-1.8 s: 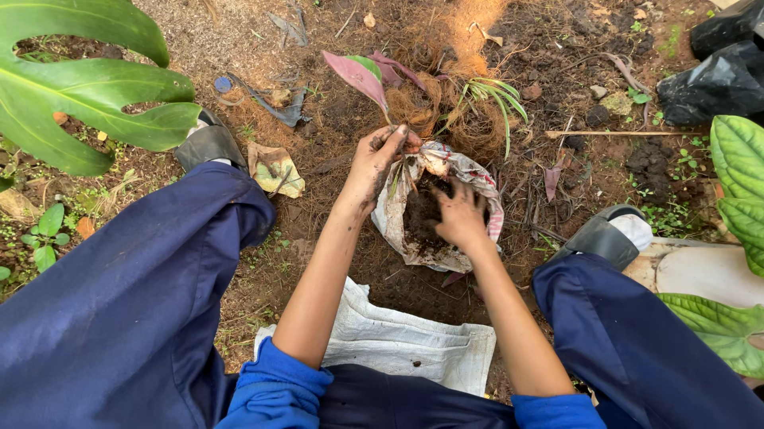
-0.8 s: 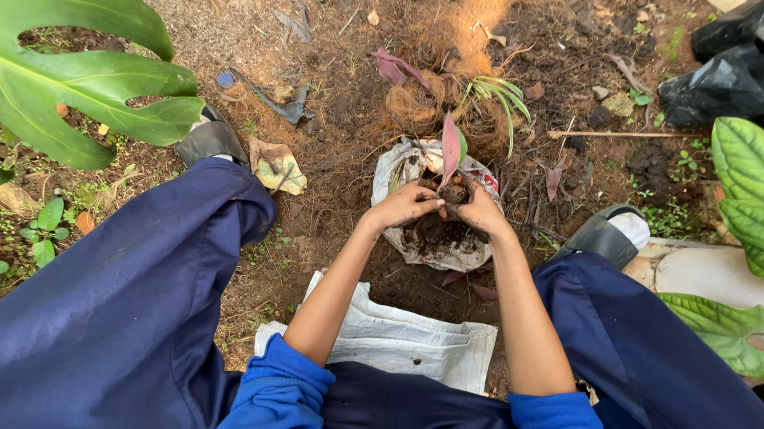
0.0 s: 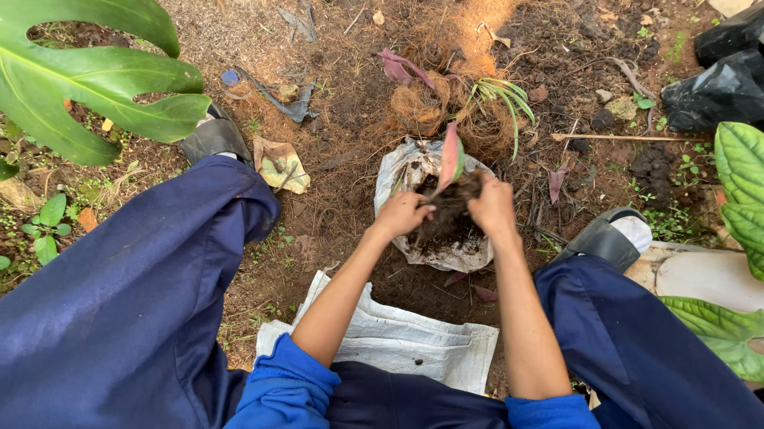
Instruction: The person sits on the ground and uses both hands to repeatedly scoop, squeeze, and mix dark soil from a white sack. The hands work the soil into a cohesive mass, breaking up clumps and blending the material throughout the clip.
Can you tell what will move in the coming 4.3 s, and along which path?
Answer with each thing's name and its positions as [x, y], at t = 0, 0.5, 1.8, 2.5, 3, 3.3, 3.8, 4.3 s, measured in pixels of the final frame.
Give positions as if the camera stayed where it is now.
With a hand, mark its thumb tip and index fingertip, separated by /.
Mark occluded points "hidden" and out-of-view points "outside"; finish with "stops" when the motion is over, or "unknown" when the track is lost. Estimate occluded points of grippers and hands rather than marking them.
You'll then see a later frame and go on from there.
pink-leaved seedling with soil root ball: [434, 195] [437, 177] [447, 163] [406, 169] [460, 183] [456, 175] [460, 184] [465, 184]
left hand: [435, 209]/[431, 217] [440, 189]/[442, 201] [412, 143]/[445, 141] [408, 139]/[410, 149] [391, 128]/[402, 126] [382, 129]/[376, 123] [381, 124]/[371, 122] [383, 122]/[374, 120]
right hand: [476, 200]/[472, 178] [493, 194]/[493, 165] [450, 166]/[453, 148] [486, 168]/[470, 118] [445, 160]/[442, 169] [460, 159]/[449, 161] [463, 169]/[459, 164] [478, 150]/[456, 161]

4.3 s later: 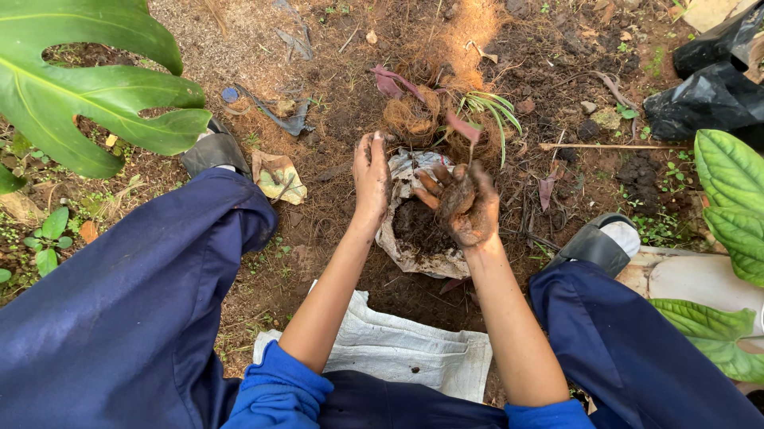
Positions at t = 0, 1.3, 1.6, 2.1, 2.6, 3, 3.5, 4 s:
pink-leaved seedling with soil root ball: [458, 193] [458, 191] [452, 186] [458, 188] [391, 175] [382, 173] [385, 170] [415, 180]
left hand: [377, 135]/[369, 133] [385, 138]/[380, 136] [386, 137]/[369, 135] [395, 140]/[396, 149] [395, 154]/[392, 158] [392, 153]/[390, 153] [396, 149]/[392, 152] [409, 155]/[390, 145]
right hand: [469, 160]/[448, 171] [464, 164]/[448, 167] [474, 167]/[438, 158] [465, 160]/[458, 163] [461, 164]/[443, 169] [419, 247]/[418, 206] [440, 209]/[441, 193] [437, 197]/[433, 173]

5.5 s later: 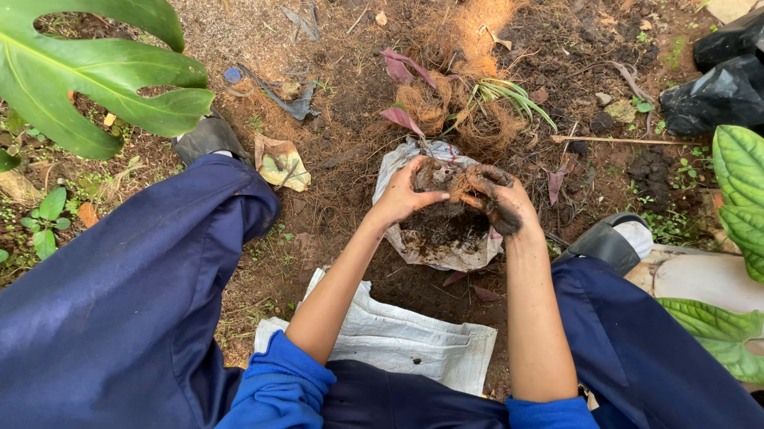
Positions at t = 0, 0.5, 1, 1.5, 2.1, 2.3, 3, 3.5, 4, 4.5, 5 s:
pink-leaved seedling with soil root ball: [432, 176] [423, 188] [415, 161] [413, 162] [435, 180] [431, 180] [433, 173] [444, 179] [449, 175] [433, 171] [441, 141]
left hand: [448, 198]/[426, 155] [439, 214]/[420, 168] [404, 129]/[419, 128] [396, 121]/[415, 122] [434, 146]/[457, 138] [425, 149]/[449, 143] [418, 135]/[437, 136] [418, 152]/[450, 149] [436, 144]/[465, 149] [377, 130]/[402, 112] [390, 116]/[423, 90]
right hand: [475, 176]/[474, 170] [515, 162]/[516, 154] [481, 175]/[478, 152] [482, 151]/[478, 120] [508, 173]/[499, 115] [485, 183]/[478, 125] [525, 160]/[506, 127] [468, 188]/[477, 141] [508, 165]/[516, 131] [445, 164]/[432, 143] [441, 143]/[447, 119]

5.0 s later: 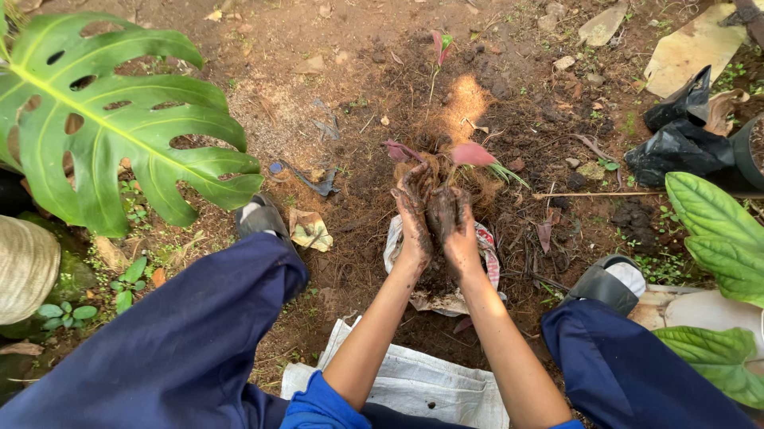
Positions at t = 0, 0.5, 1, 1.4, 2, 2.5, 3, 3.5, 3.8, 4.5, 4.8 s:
pink-leaved seedling with soil root ball: [439, 205] [436, 193] [446, 191] [470, 195] [438, 201] [429, 194] [425, 185] [431, 183] [454, 169] [478, 135] [467, 154]
left hand: [395, 188]/[421, 168] [396, 184]/[420, 166] [410, 176]/[435, 160] [447, 181]/[457, 184] [429, 188]/[425, 184] [442, 185]/[426, 180] [438, 176]/[431, 168] [444, 174]/[441, 172] [472, 161]/[465, 155] [500, 127]/[487, 116] [485, 155]/[479, 147]
right hand: [439, 206]/[445, 188] [433, 196]/[442, 175] [478, 193]/[456, 174] [486, 193]/[503, 164] [476, 197]/[464, 178] [434, 267]/[445, 240] [442, 284]/[446, 254] [441, 284]/[436, 265] [445, 281]/[446, 269] [447, 280]/[443, 262] [452, 270]/[456, 251]

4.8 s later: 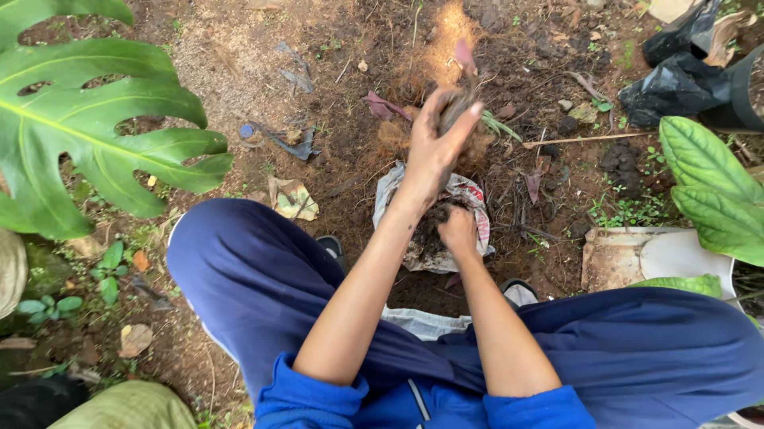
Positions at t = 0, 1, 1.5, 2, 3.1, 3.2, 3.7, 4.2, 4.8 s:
pink-leaved seedling with soil root ball: [456, 110] [419, 164] [411, 184] [430, 197] [429, 187] [431, 188] [438, 193] [443, 202] [433, 190]
left hand: [476, 112]/[469, 101] [431, 154]/[431, 146] [407, 162]/[417, 162] [424, 180]/[444, 180] [412, 159]/[428, 160] [410, 159]/[427, 160] [432, 174]/[446, 166] [433, 170]/[433, 169] [434, 172]/[428, 164]
right hand: [441, 222]/[443, 203] [434, 252]/[422, 237] [453, 209]/[454, 197] [444, 232]/[444, 217] [450, 216]/[448, 184] [454, 209]/[458, 181] [477, 233]/[484, 176] [500, 214]/[489, 167] [491, 234]/[503, 174]

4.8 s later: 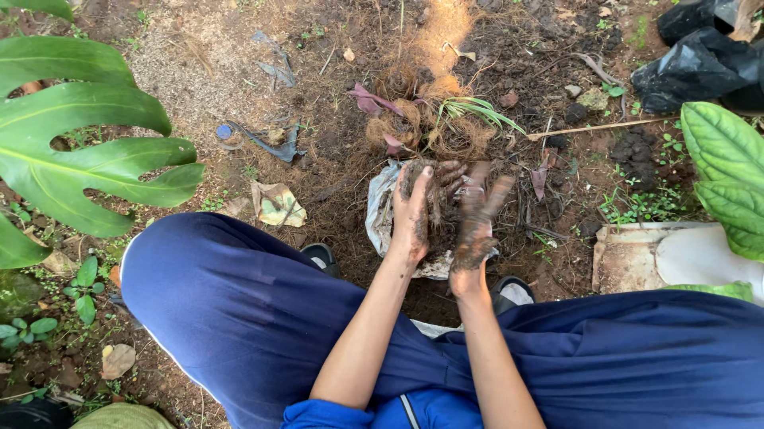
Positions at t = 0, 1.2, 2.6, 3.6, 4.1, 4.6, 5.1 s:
pink-leaved seedling with soil root ball: [430, 191] [432, 192] [436, 149] [453, 151] [435, 153] [421, 151] [429, 159]
left hand: [430, 172]/[423, 161] [423, 169]/[431, 164] [419, 121]/[425, 111] [442, 133]/[458, 127] [415, 122]/[439, 121] [400, 125]/[421, 122] [410, 134]/[428, 137]
right hand: [494, 244]/[505, 174] [484, 239]/[501, 188] [479, 193]/[485, 142] [454, 176]/[458, 150] [473, 191]/[479, 141] [446, 201]/[445, 194] [425, 255]/[449, 221]

